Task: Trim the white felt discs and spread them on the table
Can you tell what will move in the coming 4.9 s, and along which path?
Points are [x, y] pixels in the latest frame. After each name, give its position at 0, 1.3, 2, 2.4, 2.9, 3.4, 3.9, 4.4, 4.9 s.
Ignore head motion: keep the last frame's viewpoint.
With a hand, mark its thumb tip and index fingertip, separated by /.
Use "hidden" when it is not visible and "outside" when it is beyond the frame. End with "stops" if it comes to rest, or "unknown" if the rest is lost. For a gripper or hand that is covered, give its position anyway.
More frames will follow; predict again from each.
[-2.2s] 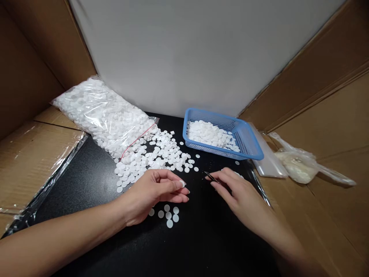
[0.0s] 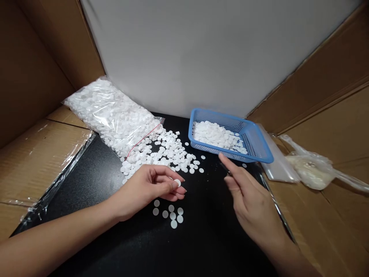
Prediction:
small metal thread snips: [229, 174] [193, 196] [220, 180] [180, 196] [183, 199] [187, 201] [189, 204] [235, 177] [218, 183]
white felt disc: [177, 183] [187, 195] [156, 207] [143, 212] stops
white felt disc: hidden hidden hidden hidden [167, 198] [166, 199] [167, 205] hidden hidden
left hand: [188, 184]/[184, 185] [197, 195]/[192, 198] [147, 209]/[147, 217] [151, 203]/[153, 205] [165, 199]/[167, 200] [164, 200]/[170, 189] [161, 205]/[173, 190] [144, 178]/[150, 179] [152, 194]/[149, 194]
right hand: [225, 177]/[215, 155] [201, 198]/[187, 184] [217, 179]/[212, 182] [181, 193]/[170, 197] [165, 200]/[170, 204] [166, 199]/[170, 203] [167, 203]/[169, 207] [221, 179]/[231, 186] [207, 180]/[207, 184]

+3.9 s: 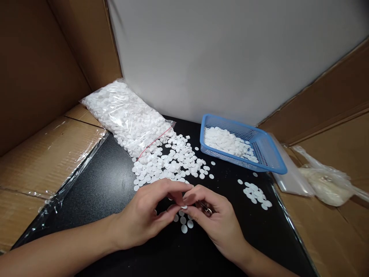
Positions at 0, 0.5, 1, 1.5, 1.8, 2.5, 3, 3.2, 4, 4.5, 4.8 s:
small metal thread snips: [205, 208] [249, 185] [232, 189] [201, 192] [204, 190] [204, 193] [201, 189] [198, 187] [196, 188] [204, 179] [200, 188]
left hand: [178, 206]/[192, 192] [157, 178]/[163, 180] [164, 195]/[161, 195] [169, 196]/[170, 198] [170, 195]/[170, 199] [176, 200]/[175, 205] [177, 191]/[176, 189] [176, 192]/[175, 189] [163, 174]/[167, 178] [168, 190]/[167, 189] [167, 190]/[163, 193]
right hand: [183, 204]/[185, 209] [234, 185]/[245, 193] [221, 185]/[220, 190] [192, 190]/[195, 197] [195, 195]/[204, 201] [194, 193]/[194, 197] [198, 189]/[196, 193] [194, 188]/[193, 190] [191, 188]/[186, 187] [196, 179]/[196, 185] [194, 186]/[187, 191]

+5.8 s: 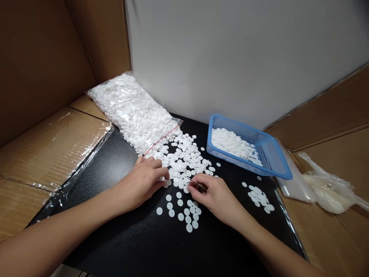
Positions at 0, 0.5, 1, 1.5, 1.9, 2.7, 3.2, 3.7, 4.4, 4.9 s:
small metal thread snips: [197, 185] [205, 186] [198, 189] [199, 192] [204, 183] [205, 192] [194, 185] [194, 199] [198, 196] [206, 192]
left hand: [163, 181]/[165, 184] [170, 179]/[167, 183] [167, 176]/[170, 182] [170, 188]/[173, 192] [172, 189]/[173, 196] [156, 202]/[183, 200] [167, 175]/[171, 179] [173, 187]/[171, 193] [171, 188]/[174, 191] [171, 190]/[173, 193]
right hand: [188, 186]/[191, 194] [196, 187]/[195, 191] [193, 189]/[187, 191] [192, 191]/[190, 194] [198, 183]/[191, 188] [197, 191]/[187, 197] [194, 182]/[184, 182] [193, 195]/[189, 198] [194, 194]/[190, 194] [196, 195]/[207, 199]

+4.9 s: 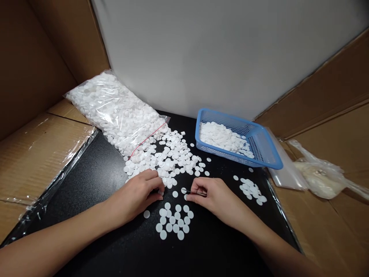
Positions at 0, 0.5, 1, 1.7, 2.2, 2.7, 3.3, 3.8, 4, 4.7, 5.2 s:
small metal thread snips: [195, 192] [195, 188] [195, 191] [195, 195] [195, 197] [183, 200] [181, 185] [183, 186] [179, 186] [187, 182] [199, 183]
left hand: [159, 193]/[161, 196] [159, 191]/[161, 197] [159, 185]/[159, 188] [152, 176]/[156, 182] [155, 191]/[159, 201] [161, 200]/[164, 210] [161, 189]/[161, 190] [157, 186]/[160, 191] [152, 188]/[155, 189] [160, 200]/[161, 206] [159, 192]/[165, 204]
right hand: [185, 196]/[196, 200] [188, 190]/[189, 193] [186, 197]/[190, 198] [188, 199]/[190, 202] [189, 195]/[187, 201] [183, 200]/[174, 208] [174, 187]/[175, 189] [174, 189]/[176, 190] [172, 189]/[178, 195] [176, 185]/[179, 189] [189, 185]/[187, 192]

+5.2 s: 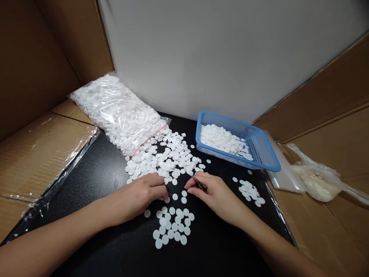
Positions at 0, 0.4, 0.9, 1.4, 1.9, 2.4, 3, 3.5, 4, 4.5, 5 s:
small metal thread snips: [199, 184] [196, 197] [223, 188] [217, 197] [206, 175] [197, 188] [196, 190] [200, 189] [196, 188] [192, 199] [179, 203]
white felt disc: hidden hidden [198, 194] [194, 199] [192, 187] [192, 189] [193, 190] [192, 191] hidden hidden hidden
left hand: [160, 192]/[166, 203] [174, 195]/[177, 192] [198, 196]/[194, 189] [202, 206]/[195, 197] [201, 187]/[194, 185] [202, 188]/[194, 190] [202, 188]/[194, 192] [203, 190]/[195, 191] [162, 207]/[165, 211] [166, 216]/[177, 223] [152, 187]/[153, 189]
right hand: [189, 186]/[187, 192] [188, 199]/[189, 204] [199, 192]/[193, 189] [195, 196]/[198, 197] [209, 181]/[196, 170] [203, 191]/[190, 176] [204, 193]/[189, 178] [206, 187]/[191, 175] [190, 189]/[185, 192] [182, 199]/[182, 209] [180, 193]/[176, 201]

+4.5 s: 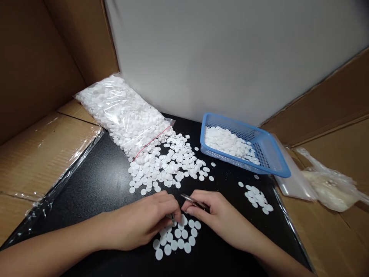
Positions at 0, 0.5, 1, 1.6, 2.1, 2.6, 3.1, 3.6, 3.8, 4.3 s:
small metal thread snips: [196, 203] [183, 207] [186, 187] [194, 190] [188, 185] [191, 187] [198, 186] [194, 178] [187, 180] [191, 188]
left hand: [169, 220]/[180, 228] [155, 189]/[156, 191] [166, 196]/[165, 202] [155, 185]/[159, 188] [163, 201]/[163, 197] [166, 195]/[164, 198] [162, 178]/[166, 185] [153, 206]/[175, 210] [155, 180]/[160, 183] [158, 185]/[160, 190]
right hand: [186, 203]/[185, 213] [183, 197]/[179, 204] [183, 186]/[177, 187] [186, 192]/[180, 194] [185, 181]/[178, 179] [182, 187]/[188, 197] [191, 183]/[182, 188] [189, 178]/[182, 179] [186, 179]/[179, 175] [182, 188]/[182, 196]

